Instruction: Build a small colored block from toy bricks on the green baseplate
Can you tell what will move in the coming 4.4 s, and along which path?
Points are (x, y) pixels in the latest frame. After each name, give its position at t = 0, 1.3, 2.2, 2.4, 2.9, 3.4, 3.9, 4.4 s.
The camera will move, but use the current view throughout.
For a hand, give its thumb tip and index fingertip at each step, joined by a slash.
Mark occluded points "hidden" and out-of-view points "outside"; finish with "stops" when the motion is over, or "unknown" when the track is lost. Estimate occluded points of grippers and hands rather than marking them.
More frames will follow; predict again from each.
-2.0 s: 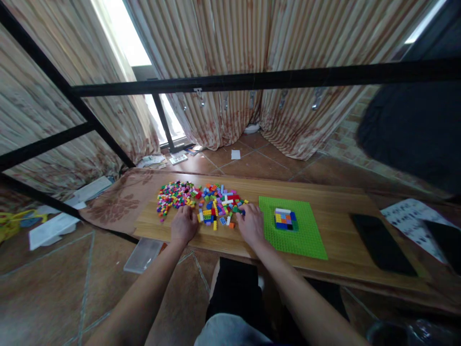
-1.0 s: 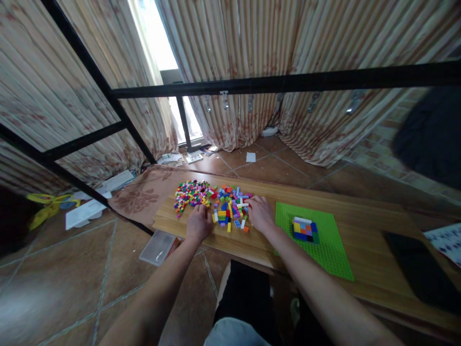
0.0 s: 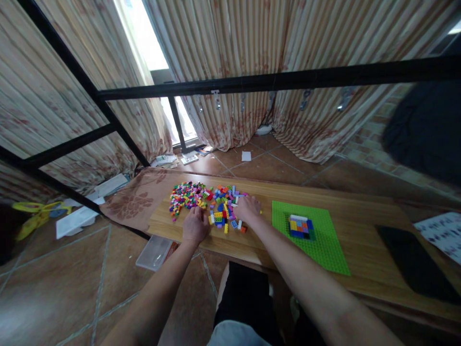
light blue brick: hidden hidden hidden hidden hidden (253, 220) (320, 243) (313, 233)
right hand: (234, 207)/(238, 205) (241, 190)/(239, 191) (238, 192)/(234, 192) (241, 192)/(237, 191) (236, 195)/(235, 198) (257, 221)/(256, 221) (327, 247)/(323, 241) (322, 236)/(315, 232)

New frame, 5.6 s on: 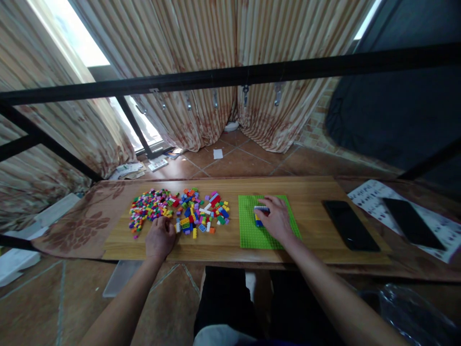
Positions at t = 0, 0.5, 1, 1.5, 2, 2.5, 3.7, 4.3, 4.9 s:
right hand: (257, 209)/(258, 202) (255, 209)/(261, 198) (274, 203)/(272, 199) (266, 205)/(267, 202) (265, 205)/(264, 204) (264, 206)/(262, 207) (269, 202)/(266, 204) (267, 206)/(265, 207) (215, 244)/(210, 243)

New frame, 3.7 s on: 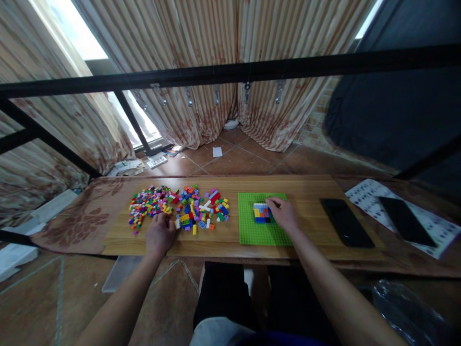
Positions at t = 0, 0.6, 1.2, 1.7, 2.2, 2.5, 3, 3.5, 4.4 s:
long red brick: (215, 197) (215, 197) (215, 197) (215, 197) (217, 196) (215, 200) (218, 199) (231, 211) (262, 209)
right hand: (268, 200)/(265, 202) (266, 203)/(264, 205) (215, 240)/(210, 239) (216, 227)/(211, 226) (213, 198)/(217, 196) (211, 202)/(217, 198) (215, 201)/(215, 199) (239, 209)/(234, 206) (267, 209)/(265, 208)

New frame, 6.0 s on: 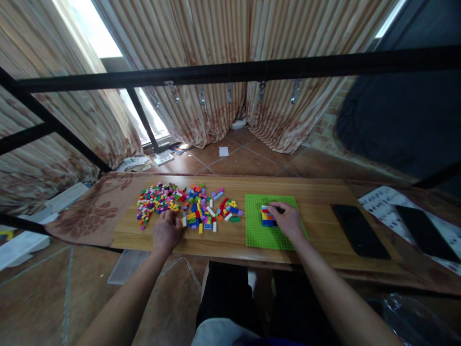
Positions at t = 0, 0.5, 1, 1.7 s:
right hand: (268, 206)/(269, 206) (272, 206)/(270, 205) (277, 208)/(275, 207) (246, 227)/(242, 220)

